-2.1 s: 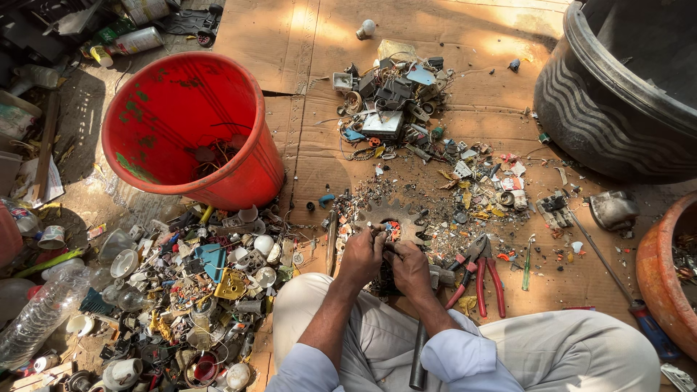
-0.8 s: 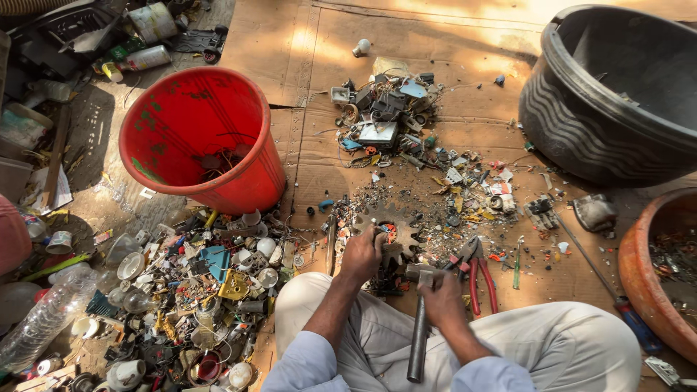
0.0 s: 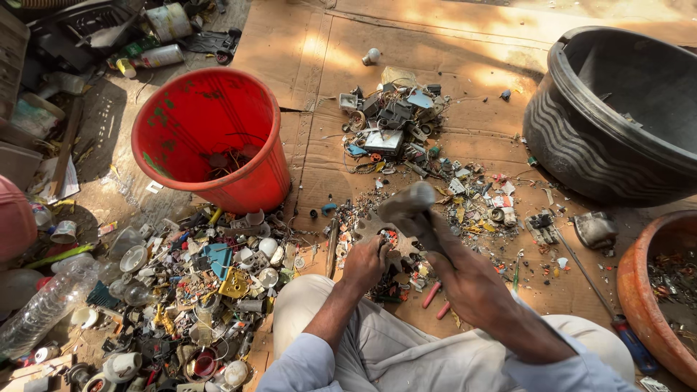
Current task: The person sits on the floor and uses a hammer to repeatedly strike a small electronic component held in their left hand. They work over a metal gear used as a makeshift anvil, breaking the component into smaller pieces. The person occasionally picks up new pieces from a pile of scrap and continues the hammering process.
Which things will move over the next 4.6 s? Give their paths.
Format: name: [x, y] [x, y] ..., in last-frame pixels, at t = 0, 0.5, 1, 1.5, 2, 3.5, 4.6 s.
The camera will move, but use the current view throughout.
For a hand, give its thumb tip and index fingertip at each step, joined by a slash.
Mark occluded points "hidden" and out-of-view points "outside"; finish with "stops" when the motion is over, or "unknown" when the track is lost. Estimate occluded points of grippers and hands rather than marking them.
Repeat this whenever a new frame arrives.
steel hammer with dark handle: [433, 242] [450, 228] [436, 238] [454, 253] [453, 258] [436, 273] [446, 272]
left hand: [389, 242]/[383, 245] [388, 245]/[381, 247] [390, 249]/[382, 250] [392, 252]/[385, 249] [394, 258]/[392, 256] stops
right hand: [435, 263]/[439, 218] [441, 249]/[447, 203] [424, 262]/[429, 214] [439, 269]/[438, 233] [450, 287]/[456, 243] [434, 291]/[430, 287] [450, 294]/[452, 259]

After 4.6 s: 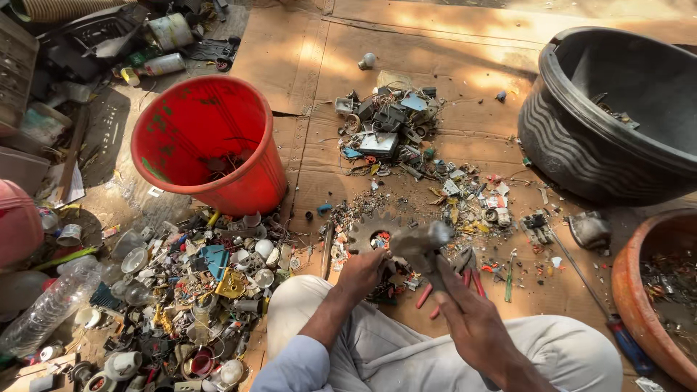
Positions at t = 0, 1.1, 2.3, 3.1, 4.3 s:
steel hammer with dark handle: [436, 277] [530, 287] [420, 314] [415, 322] [415, 322]
small electronic component: [388, 256] [387, 258] [375, 259] [381, 257] [364, 242]
left hand: [387, 266]/[385, 261] [390, 267]/[386, 262] [379, 268]/[374, 265] [383, 261]/[380, 258] [357, 239]/[368, 235]
right hand: [441, 299]/[444, 265] [502, 309]/[497, 283] [408, 309]/[422, 300] [391, 268]/[389, 254] [402, 265]/[404, 254]

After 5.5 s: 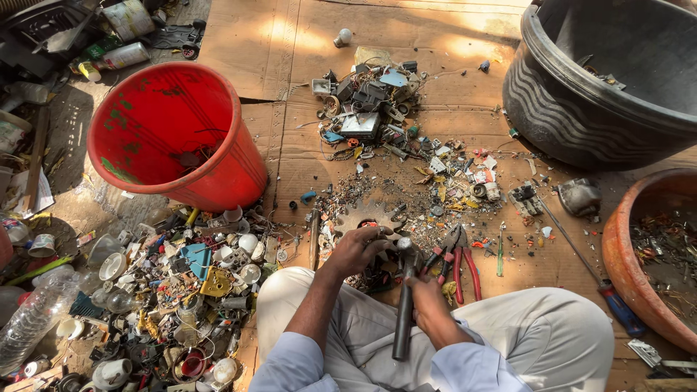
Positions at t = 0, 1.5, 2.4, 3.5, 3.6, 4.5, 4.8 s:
steel hammer with dark handle: [406, 294] [441, 289] [431, 291] [430, 293] [431, 292] [451, 267] [411, 249]
small electronic component: [390, 238] [343, 217] [356, 220] [368, 224] [369, 225] [373, 229] [369, 231]
left hand: [387, 243]/[390, 233] [342, 215]/[350, 211] [360, 220]/[361, 217] [369, 229]/[366, 212] [373, 233]/[371, 215] [379, 240]/[375, 221] [379, 245]/[377, 230]
right hand: [408, 277]/[407, 278] [428, 289]/[434, 263] [418, 290]/[424, 269] [419, 291]/[418, 276] [419, 290]/[417, 277] [439, 287]/[462, 245] [410, 265]/[414, 232]

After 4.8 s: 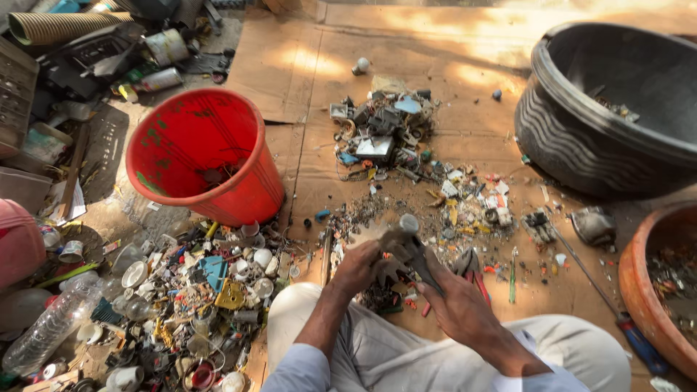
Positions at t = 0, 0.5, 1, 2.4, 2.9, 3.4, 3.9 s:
steel hammer with dark handle: [423, 270] [427, 274] [427, 289] [432, 318] stops
small electronic component: [381, 252] [383, 255] [377, 262] [342, 243] hidden hidden hidden
left hand: [391, 265]/[389, 251] [386, 263]/[385, 249] [384, 268]/[382, 256] [339, 236]/[342, 240] stops
right hand: [420, 286]/[425, 254] [426, 284]/[436, 240] [428, 299]/[427, 268] [375, 255]/[379, 252] [384, 272]/[385, 267] [508, 253]/[509, 246] [445, 246]/[449, 247]

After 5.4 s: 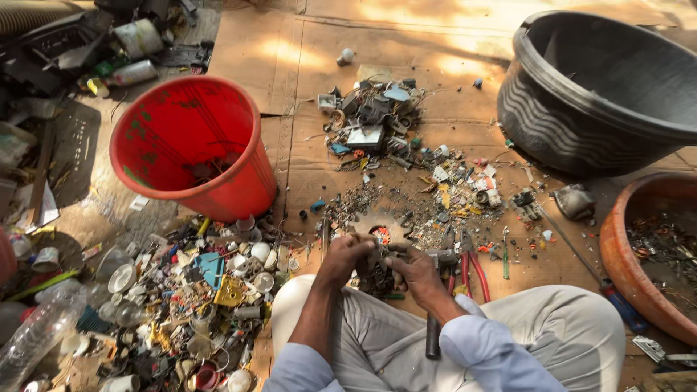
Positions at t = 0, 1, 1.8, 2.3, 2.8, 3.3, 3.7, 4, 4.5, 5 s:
small electronic component: [380, 248] [361, 243] [370, 236] [374, 237] [377, 237] [373, 239] [370, 241] [371, 240] [366, 252] [374, 236]
left hand: [369, 241]/[373, 240] [354, 230]/[354, 232] [369, 239]/[375, 235] [368, 240]/[378, 238] [370, 241]/[375, 234] [366, 244]/[363, 241] [360, 246]/[355, 244] [358, 244]/[354, 241] [329, 228]/[333, 228] [324, 235]/[323, 232]
right hand: [387, 260]/[387, 250] [413, 237]/[410, 231] [378, 248]/[377, 236] [379, 253]/[380, 236] [377, 251]/[380, 227] [377, 248]/[379, 228] [376, 250]/[377, 231] [379, 251]/[380, 234] [364, 261]/[372, 247] [375, 258]/[374, 238]

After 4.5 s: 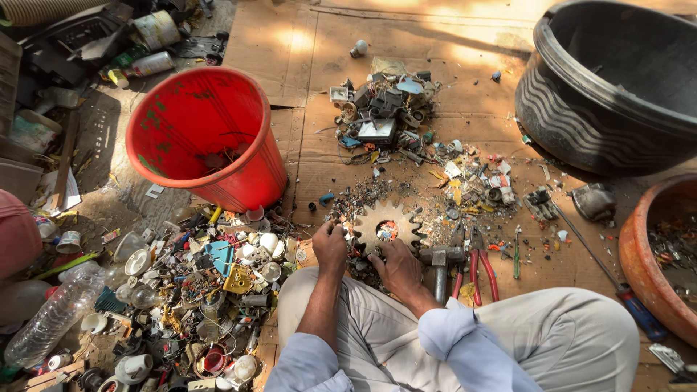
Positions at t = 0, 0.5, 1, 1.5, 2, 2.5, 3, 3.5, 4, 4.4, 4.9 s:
small electronic component: [376, 250] [385, 235] [385, 231] [385, 231] [385, 231] [385, 231] [385, 231] [385, 231] [385, 231] [386, 233] hidden
metal chisel rod: hidden hidden hidden [323, 212] [379, 214] [387, 215] [400, 225] [364, 214] [364, 210] [338, 219] [332, 215]
left hand: [339, 224]/[344, 225] [335, 232]/[334, 229] [327, 223]/[327, 229] [327, 217]/[325, 224] [393, 204]/[390, 220] [404, 211]/[396, 224] [417, 224]/[406, 235] [366, 199]/[363, 212] [366, 195]/[365, 208] [328, 197]/[331, 208] [334, 198]/[336, 209]
right hand: [374, 260]/[382, 246] [385, 257]/[385, 236] [442, 273]/[449, 261] [423, 296]/[437, 270] [424, 296]/[435, 274] [425, 297]/[437, 274] [433, 284]/[442, 267] [431, 276]/[431, 278] [429, 277]/[432, 281] [392, 243]/[392, 230] [384, 250]/[382, 239]

